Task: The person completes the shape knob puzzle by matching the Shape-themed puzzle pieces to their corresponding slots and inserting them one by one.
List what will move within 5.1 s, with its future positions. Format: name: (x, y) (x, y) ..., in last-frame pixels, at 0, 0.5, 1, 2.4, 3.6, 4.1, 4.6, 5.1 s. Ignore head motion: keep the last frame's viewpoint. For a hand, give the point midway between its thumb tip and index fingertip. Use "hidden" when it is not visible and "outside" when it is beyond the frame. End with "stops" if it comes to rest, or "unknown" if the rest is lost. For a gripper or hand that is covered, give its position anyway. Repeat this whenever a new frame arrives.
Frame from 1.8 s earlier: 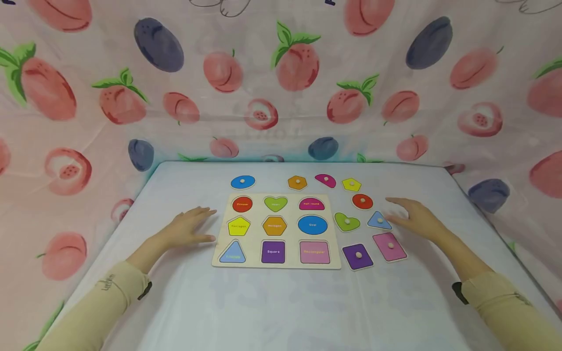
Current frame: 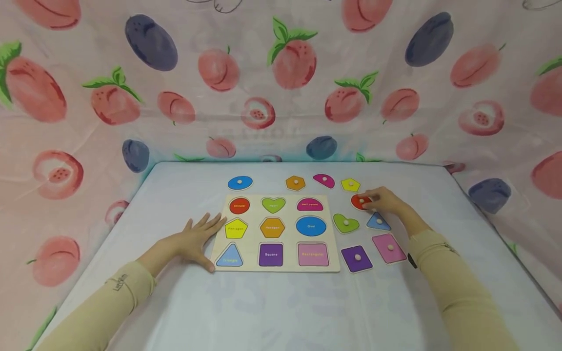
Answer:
red circle puzzle piece: (361, 201) (361, 201) (361, 200) (337, 198) (294, 197) (283, 196) (271, 195) (253, 197)
right hand: (362, 200) (362, 199) (363, 200) (340, 197) (297, 196) (285, 196) (274, 194) (255, 196)

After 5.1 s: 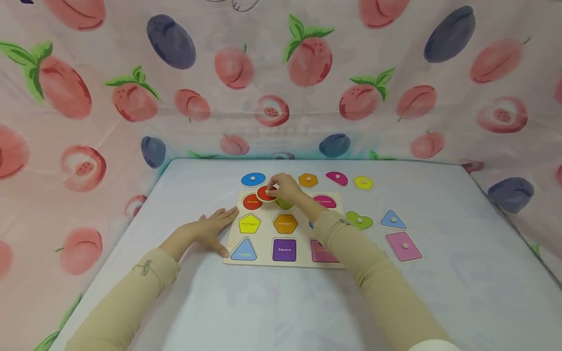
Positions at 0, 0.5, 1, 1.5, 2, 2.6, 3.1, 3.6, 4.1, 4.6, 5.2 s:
red circle puzzle piece: (267, 193) (253, 198) stops
right hand: (269, 192) (255, 197) (254, 199) (254, 200) (254, 201) (257, 199) (264, 196) (271, 193) (284, 193) (311, 203) (352, 212)

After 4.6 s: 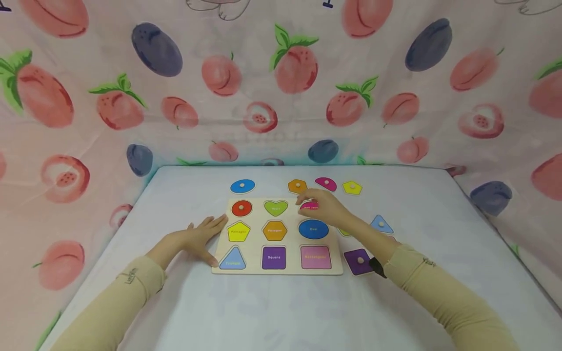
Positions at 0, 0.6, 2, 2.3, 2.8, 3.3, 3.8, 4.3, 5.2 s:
green heart puzzle piece: (344, 231) (344, 231) (348, 226) (348, 226) (345, 222) (336, 217) (319, 212) (305, 209) (284, 209)
right hand: (300, 209) (341, 216) (349, 225) (349, 225) (347, 220) (338, 214) (321, 210) (306, 206) (286, 205)

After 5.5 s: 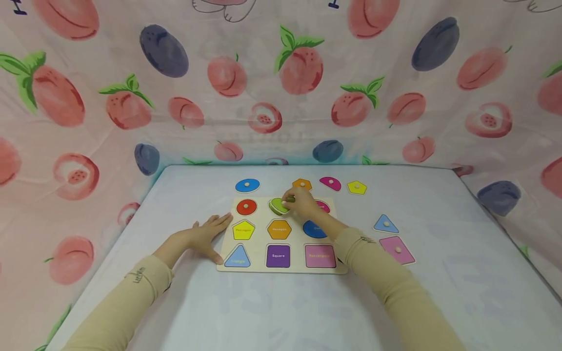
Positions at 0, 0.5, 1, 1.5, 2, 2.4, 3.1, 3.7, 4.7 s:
right hand: (284, 203) (281, 203) (280, 205) (280, 206) (280, 207) (280, 207) (281, 205) (292, 199) (320, 184)

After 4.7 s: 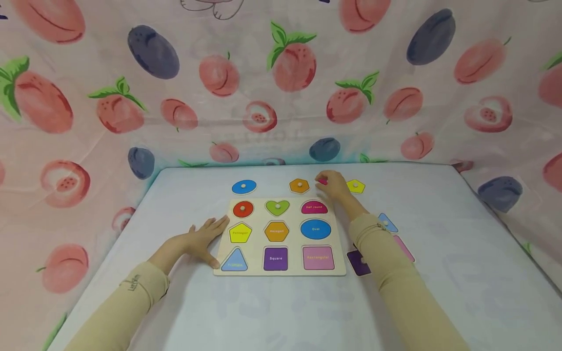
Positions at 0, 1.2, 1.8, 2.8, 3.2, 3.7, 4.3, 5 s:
magenta semicircle puzzle piece: (325, 180) (328, 182) (327, 182) (326, 183) (326, 184) (324, 188) (319, 196) (313, 199)
right hand: (317, 182) (328, 180) (330, 180) (331, 181) (330, 182) (329, 187) (323, 195) (316, 197)

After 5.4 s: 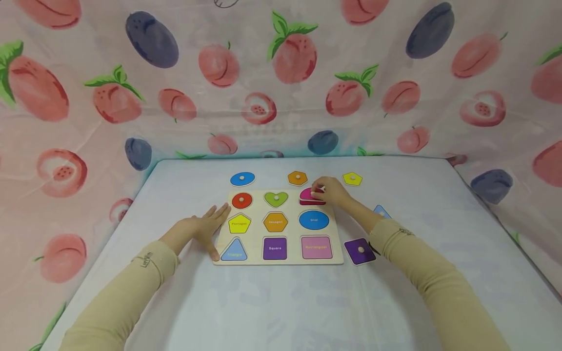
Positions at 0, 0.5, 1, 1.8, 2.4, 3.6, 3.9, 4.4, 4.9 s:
right hand: (313, 193) (311, 196) (311, 197) (312, 198) (312, 196) (350, 177) (355, 175) (352, 172) (355, 176)

